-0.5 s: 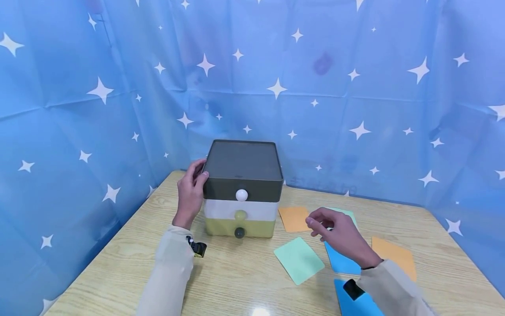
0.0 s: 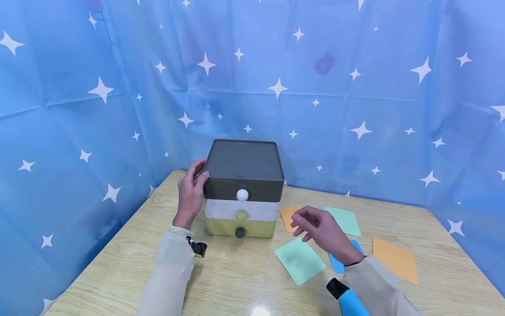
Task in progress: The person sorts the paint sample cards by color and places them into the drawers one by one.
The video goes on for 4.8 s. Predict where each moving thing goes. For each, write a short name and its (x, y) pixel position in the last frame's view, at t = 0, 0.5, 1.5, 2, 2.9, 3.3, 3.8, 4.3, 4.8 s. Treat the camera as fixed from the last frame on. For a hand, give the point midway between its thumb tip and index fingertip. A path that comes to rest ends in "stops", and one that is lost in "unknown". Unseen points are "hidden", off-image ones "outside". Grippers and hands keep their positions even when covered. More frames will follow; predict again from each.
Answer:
dark gray drawer with white knob: (243, 190) (243, 190) (243, 190) (243, 188) (242, 194) (243, 196) (242, 202) (243, 205) (241, 206)
right hand: (298, 219) (283, 216) (256, 207) (244, 201) (243, 208) (243, 214) (242, 224) (242, 229) (241, 234)

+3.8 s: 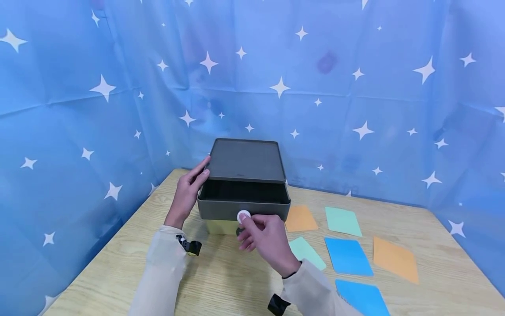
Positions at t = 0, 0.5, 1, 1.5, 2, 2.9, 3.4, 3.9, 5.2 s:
mint green sample card: (306, 255) (306, 255) (306, 255) (306, 255) (306, 255) (293, 254) (305, 230) (313, 199) (289, 204)
right hand: (243, 224) (243, 229) (242, 234) (259, 262) (299, 259) (301, 258) (312, 233) (320, 201) (298, 207)

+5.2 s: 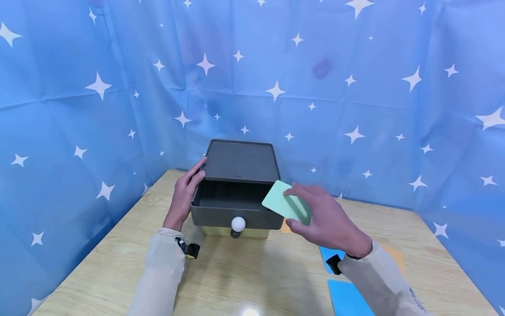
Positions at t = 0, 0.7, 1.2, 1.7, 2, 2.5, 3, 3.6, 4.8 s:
mint green sample card: (286, 203) (279, 206) (271, 206) (261, 205) (252, 202) (248, 198) stops
right hand: (293, 207) (285, 212) (277, 212) (267, 212) (257, 208) (254, 204) (257, 198) (288, 179) (314, 203)

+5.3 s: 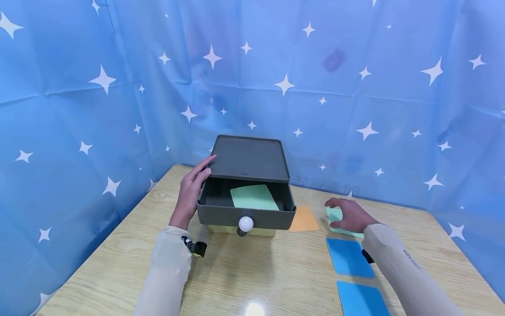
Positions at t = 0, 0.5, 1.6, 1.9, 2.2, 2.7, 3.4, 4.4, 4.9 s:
mint green sample card: (339, 220) (339, 220) (342, 222) (340, 220) (335, 219) (332, 215) (328, 202) (301, 201) (274, 204)
right hand: (333, 216) (344, 222) (349, 225) (345, 225) (341, 224) (337, 222) (332, 206) (307, 207) (280, 213)

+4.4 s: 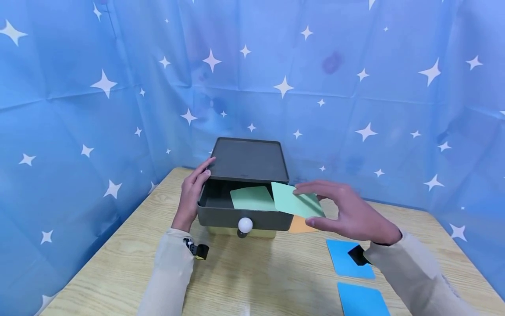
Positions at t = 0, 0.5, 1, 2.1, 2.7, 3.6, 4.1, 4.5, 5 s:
dark gray drawer with white knob: (245, 208) (245, 208) (245, 208) (245, 208) (245, 208) (246, 197) (247, 189) stops
white drawer with green knob: hidden hidden hidden hidden hidden (233, 211) (233, 211) (233, 211) (243, 207)
mint green sample card: (297, 201) (270, 205) (260, 199) (249, 195) (249, 195) (249, 195) hidden hidden hidden
right hand: (306, 208) (279, 214) (268, 208) (263, 210) (252, 241) (251, 210) (249, 198) (249, 199) (248, 218)

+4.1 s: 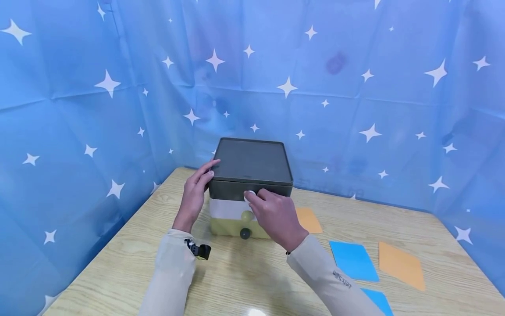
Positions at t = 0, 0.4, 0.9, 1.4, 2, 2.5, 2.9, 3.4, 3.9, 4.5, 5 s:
white drawer with green knob: (239, 211) (239, 211) (247, 208) (248, 216) (248, 227) (248, 231) stops
orange sample card: (308, 221) (308, 221) (308, 221) (308, 221) (308, 221) (308, 221) (308, 221) (308, 221) (308, 221) (291, 216) (295, 218)
right hand: (253, 199) (252, 200) (251, 219) (252, 229) (251, 250) (252, 261) (299, 231) (305, 212) (303, 220) (303, 226) (308, 223)

